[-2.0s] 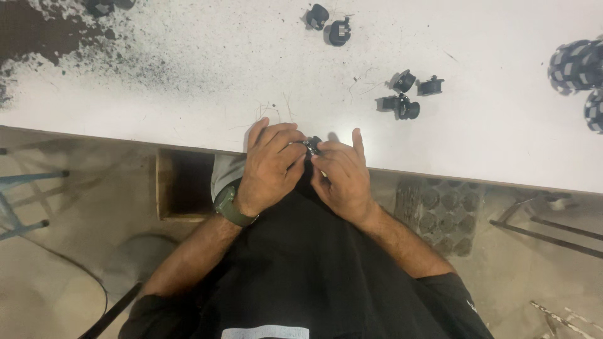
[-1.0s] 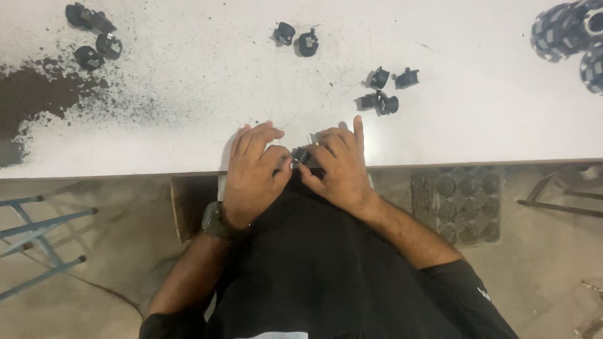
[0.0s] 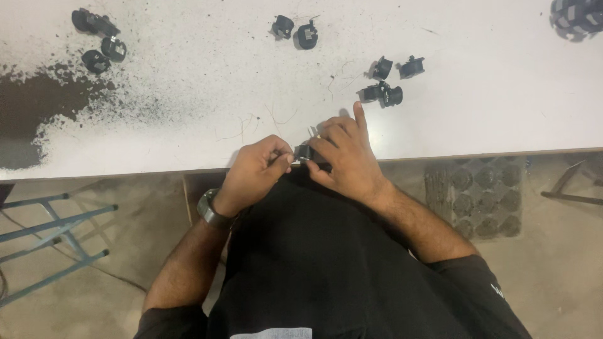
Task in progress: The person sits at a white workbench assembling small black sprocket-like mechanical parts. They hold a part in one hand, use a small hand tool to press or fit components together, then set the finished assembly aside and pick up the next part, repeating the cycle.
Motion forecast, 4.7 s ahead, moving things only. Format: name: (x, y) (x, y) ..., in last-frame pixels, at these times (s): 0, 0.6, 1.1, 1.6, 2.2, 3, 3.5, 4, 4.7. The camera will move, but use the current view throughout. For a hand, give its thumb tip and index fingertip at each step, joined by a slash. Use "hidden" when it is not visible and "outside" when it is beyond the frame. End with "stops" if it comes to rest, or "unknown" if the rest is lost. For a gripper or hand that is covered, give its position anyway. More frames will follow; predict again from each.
small blade tool with taped handle: (314, 133) (320, 130) (332, 173) (333, 173) (371, 129) (462, 110) (397, 101) (205, 150) (337, 121)
small black bobbin part: (303, 153) (307, 151) (310, 150) (312, 148) (343, 124) (397, 70) (431, 35) stops
small black bobbin part: (306, 36) (306, 36) (306, 36) (306, 36) (306, 36) (306, 36) (309, 23) (84, 157) (311, 136)
left hand: (291, 156)/(290, 156) (293, 158)/(293, 150) (299, 159)/(295, 156) (303, 157)/(298, 155) (324, 157)/(321, 143) (445, 34)/outside (327, 35)/(313, 23) (102, 161)/(72, 150) (328, 144)/(309, 131)
right hand: (311, 165)/(310, 143) (315, 163)/(314, 142) (325, 173)/(326, 163) (325, 166)/(320, 159) (372, 135)/(375, 126) (454, 118)/(459, 112) (401, 107)/(404, 104) (202, 157)/(207, 152) (328, 161)/(332, 133)

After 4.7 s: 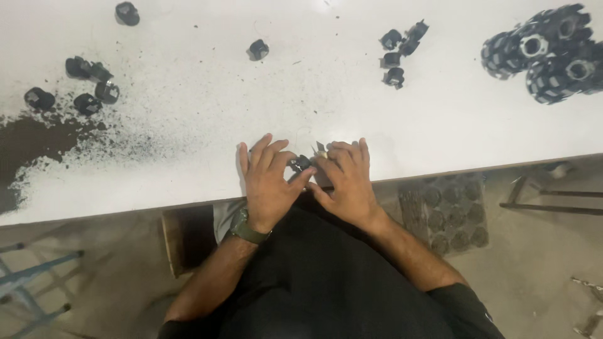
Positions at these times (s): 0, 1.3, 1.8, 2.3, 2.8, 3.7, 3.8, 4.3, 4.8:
small blade tool with taped handle: (320, 151) (321, 195) (318, 193) (316, 194) (317, 196) (316, 156) (315, 157) (306, 164) (315, 196)
small black bobbin part: (301, 165) (302, 167) (300, 168) (300, 169) (298, 169) (300, 167) (299, 169) (298, 180) (302, 178)
left hand: (314, 172)/(296, 160) (295, 179)/(292, 171) (294, 180)/(292, 177) (294, 180)/(292, 175) (293, 178)/(292, 174) (286, 177)/(283, 172) (288, 178)/(287, 174) (283, 187)/(282, 184) (294, 187)/(289, 184)
right hand: (314, 187)/(317, 162) (312, 188)/(313, 180) (308, 189)/(309, 180) (309, 190)/(308, 182) (310, 186)/(309, 185) (303, 179)/(308, 162) (303, 182)/(308, 164) (305, 194)/(304, 175) (309, 197)/(310, 187)

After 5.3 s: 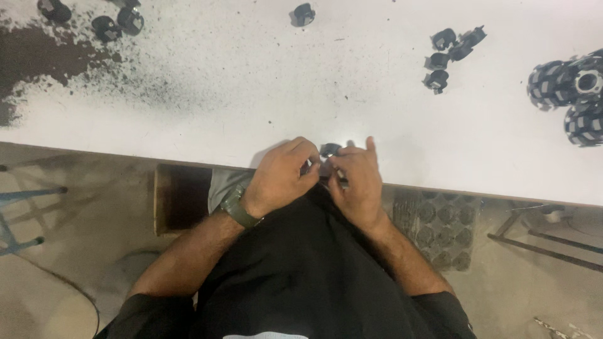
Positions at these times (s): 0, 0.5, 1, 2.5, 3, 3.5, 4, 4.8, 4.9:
small blade tool with taped handle: (340, 176) (379, 130) (321, 146) (338, 150) (329, 187) (324, 187) (327, 187) (331, 186) (336, 157)
small black bobbin part: (330, 151) (427, 84) stops
small black bobbin part: (302, 15) (316, 31) (309, 162) (313, 162) stops
left hand: (313, 161)/(311, 157) (319, 45)/(318, 34) (300, 171)/(309, 143) (301, 185)/(295, 169) (302, 174)/(302, 165) (306, 171)/(306, 167) (302, 168)/(304, 163) (298, 167)/(295, 156) (299, 167)/(294, 149)
right hand: (333, 167)/(333, 159) (377, 146)/(373, 136) (309, 175)/(314, 154) (318, 176)/(329, 161) (319, 178)/(324, 171) (315, 181)/(318, 173) (318, 178)/(321, 173) (321, 176)/(319, 173) (333, 172)/(326, 164)

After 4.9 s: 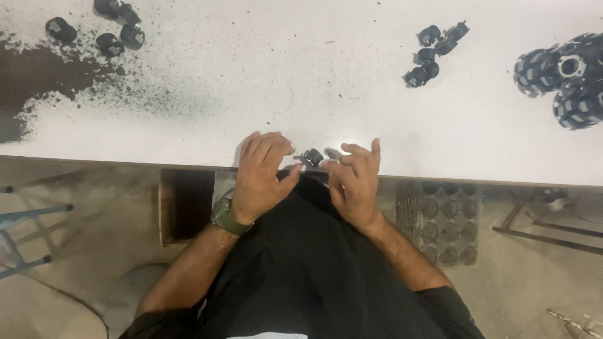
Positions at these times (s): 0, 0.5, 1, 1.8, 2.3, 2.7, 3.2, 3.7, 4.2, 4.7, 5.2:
small blade tool with taped handle: (334, 154) (322, 146) (315, 149) (323, 183) (337, 178) (431, 138) (435, 125) (343, 129) (346, 137) (363, 141) (314, 160)
small black bobbin part: (312, 157) (311, 162) (306, 164) (313, 163) (325, 155) (369, 100) (388, 56) stops
bunch of small black bobbin parts: (106, 28) (106, 28) (106, 28) (106, 28) (106, 28) (106, 28) (106, 28) (96, 10) (239, 11) (307, 100) (307, 100)
small black bobbin part: hidden hidden hidden hidden hidden hidden hidden hidden hidden (303, 134) (273, 138)
left hand: (298, 166)/(292, 148) (305, 161)/(303, 155) (300, 170)/(301, 163) (304, 169)/(298, 166) (316, 170)/(313, 163) (371, 157)/(376, 108) (357, 150)/(365, 109) (148, 19)/outside (277, 39)/(275, 20) (282, 106)/(282, 83) (269, 148)/(268, 132)
right hand: (331, 169)/(324, 162) (311, 175)/(317, 155) (306, 178)/(312, 157) (317, 182)/(320, 172) (330, 170)/(330, 161) (426, 144)/(437, 140) (431, 132)/(435, 132) (344, 136)/(349, 131) (345, 141)/(348, 139) (361, 147)/(365, 143) (317, 181)/(308, 171)

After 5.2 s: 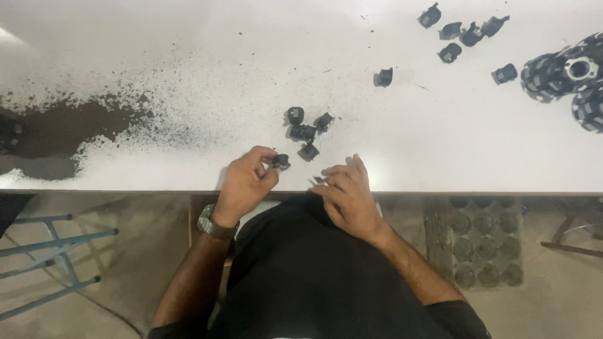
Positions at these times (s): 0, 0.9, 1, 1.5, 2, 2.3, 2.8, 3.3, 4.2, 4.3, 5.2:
small blade tool with taped handle: (321, 180) (334, 167) (334, 167) (339, 203) (334, 201) (332, 203) (333, 204) (330, 205) (329, 172) (327, 171) (335, 207)
small black bobbin part: (280, 162) (318, 178) (317, 178) (318, 179) (318, 178) (317, 178) (319, 179) stops
left hand: (279, 171)/(278, 157) (300, 196)/(295, 195) (287, 194)/(283, 185) (314, 193)/(309, 177) (308, 191)/(307, 183) (311, 191)/(310, 188) (309, 190)/(309, 185) (308, 190)/(310, 185) (307, 194)/(310, 186) (309, 189)/(310, 181) (309, 191)/(307, 186)
right hand: (326, 199)/(316, 191) (319, 189)/(327, 174) (318, 190)/(327, 175) (331, 199)/(335, 192) (325, 196)/(328, 190) (324, 196)/(326, 191) (326, 196)/(328, 193) (324, 196)/(326, 196) (317, 196)/(322, 180) (318, 198)/(323, 181) (327, 201)/(327, 194)

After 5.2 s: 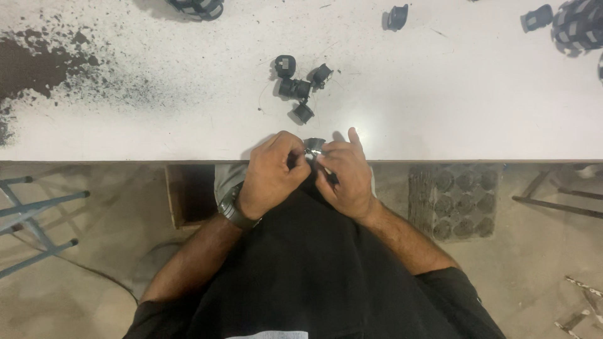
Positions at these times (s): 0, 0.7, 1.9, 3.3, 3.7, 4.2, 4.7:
small blade tool with taped handle: (329, 174) (347, 141) (321, 171) (319, 171) (316, 167) (326, 130) (317, 132)
small black bobbin part: (315, 147) (378, 95) stops
small black bobbin part: (302, 113) (293, 136) (300, 149) stops
left hand: (300, 156)/(297, 151) (294, 146)/(297, 125) (292, 162)/(291, 154) (293, 155)/(296, 149) (292, 153)/(295, 148) (288, 153)/(284, 132) (284, 156)/(283, 150)
right hand: (319, 167)/(320, 160) (346, 157)/(339, 150) (313, 165)/(315, 157) (311, 161)/(311, 161) (309, 160)/(308, 159) (316, 154)/(320, 139) (304, 160)/(311, 143)

